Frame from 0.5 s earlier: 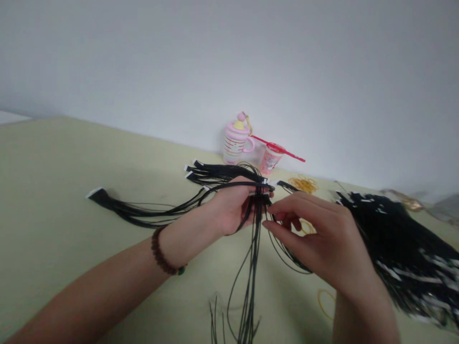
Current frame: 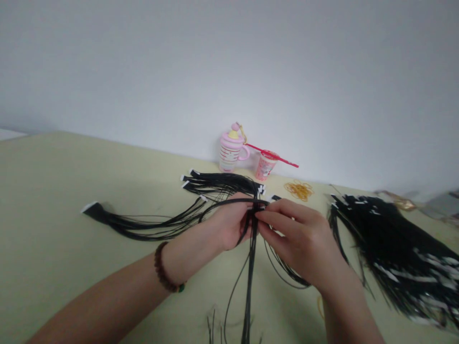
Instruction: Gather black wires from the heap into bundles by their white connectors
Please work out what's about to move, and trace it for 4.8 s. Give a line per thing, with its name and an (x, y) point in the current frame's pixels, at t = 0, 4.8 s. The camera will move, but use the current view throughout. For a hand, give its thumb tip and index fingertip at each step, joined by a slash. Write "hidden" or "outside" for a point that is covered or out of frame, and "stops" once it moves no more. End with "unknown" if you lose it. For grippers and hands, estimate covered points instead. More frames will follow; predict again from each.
right hand: (264, 222)/(256, 221) (284, 208)/(285, 217)

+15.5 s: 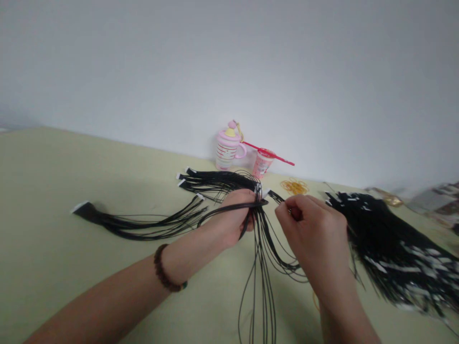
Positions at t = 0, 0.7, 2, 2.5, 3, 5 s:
left hand: (263, 201)/(259, 203) (264, 200)/(261, 204) (263, 200)/(258, 204) (263, 200)/(258, 203) (265, 201)/(261, 203) (259, 192)/(258, 191)
right hand: (287, 204)/(288, 214) (287, 204)/(286, 214) (282, 204)/(283, 213) (282, 204)/(283, 212) (284, 203)/(285, 216) (275, 217)/(272, 218)

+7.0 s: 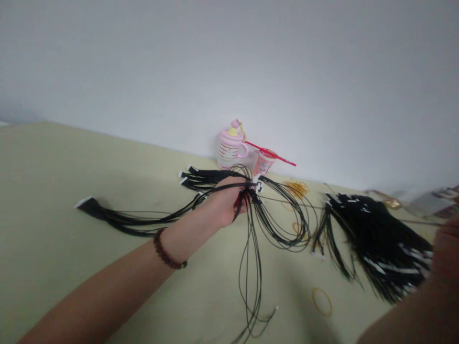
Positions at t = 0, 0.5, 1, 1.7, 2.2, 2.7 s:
bunch of black wires with white connectors: (250, 195) (260, 203) (260, 206) (261, 210) (260, 205) (259, 205)
left hand: (253, 185)/(253, 183) (269, 195)/(268, 195) unknown

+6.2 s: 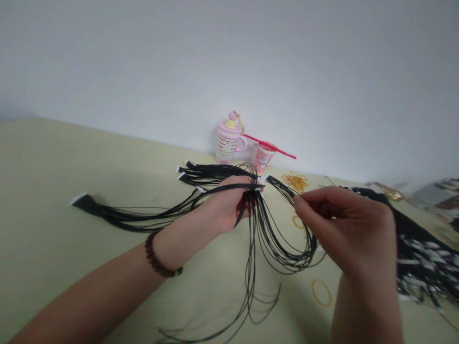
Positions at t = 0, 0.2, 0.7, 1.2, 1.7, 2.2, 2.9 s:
bunch of black wires with white connectors: (255, 197) (255, 197) (254, 197) (255, 198) (256, 199) (257, 201) (260, 206)
right hand: (298, 201)/(299, 200) (298, 202)/(298, 203) (297, 204)/(295, 206) (296, 203)/(297, 208) (294, 205)/(294, 212) (291, 201)/(290, 203) (279, 197)/(278, 202)

